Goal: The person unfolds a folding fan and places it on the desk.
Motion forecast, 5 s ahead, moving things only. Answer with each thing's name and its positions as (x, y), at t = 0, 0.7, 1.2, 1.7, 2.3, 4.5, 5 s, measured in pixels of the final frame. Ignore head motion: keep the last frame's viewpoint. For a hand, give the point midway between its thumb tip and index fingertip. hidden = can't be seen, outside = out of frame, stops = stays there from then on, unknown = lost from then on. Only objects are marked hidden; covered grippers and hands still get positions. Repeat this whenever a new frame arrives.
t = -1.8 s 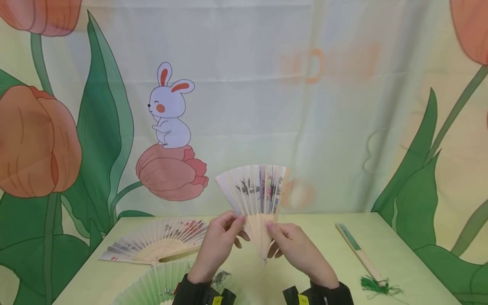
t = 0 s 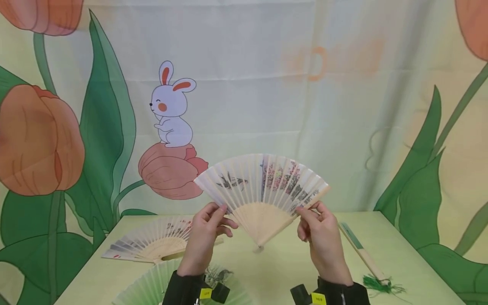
white floral folding fan: (262, 191) (260, 187) (259, 184) (259, 181) (258, 173) (262, 252) (258, 253)
left hand: (228, 207) (219, 206) (216, 205) (215, 204) (213, 203) (225, 222) (222, 221)
right hand: (296, 201) (315, 200) (326, 205) (328, 204) (332, 203) unknown

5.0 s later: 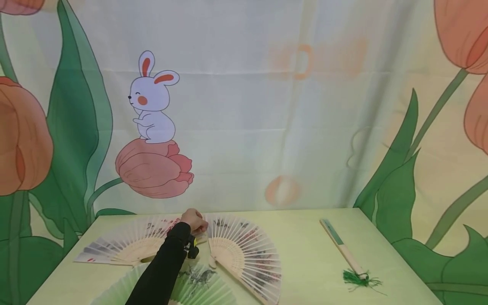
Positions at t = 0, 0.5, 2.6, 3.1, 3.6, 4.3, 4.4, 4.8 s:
white floral folding fan: (243, 252) (247, 261) stops
green folding fan with tassel: (342, 246) (342, 246) (330, 239) (316, 205) (264, 192) (245, 201) stops
left hand: (206, 219) (211, 210) (331, 246) (318, 216) (267, 207) (246, 213) stops

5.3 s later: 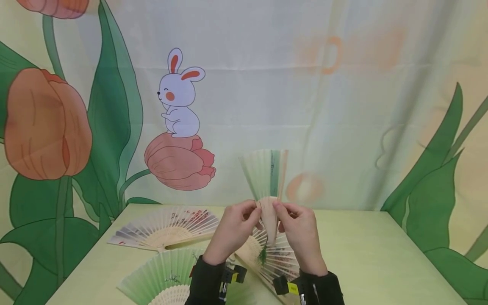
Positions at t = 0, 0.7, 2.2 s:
green folding fan with tassel: (267, 190) (267, 180) (267, 166)
left hand: (263, 209) (254, 203) (236, 191)
right hand: (271, 202) (283, 198) (301, 197)

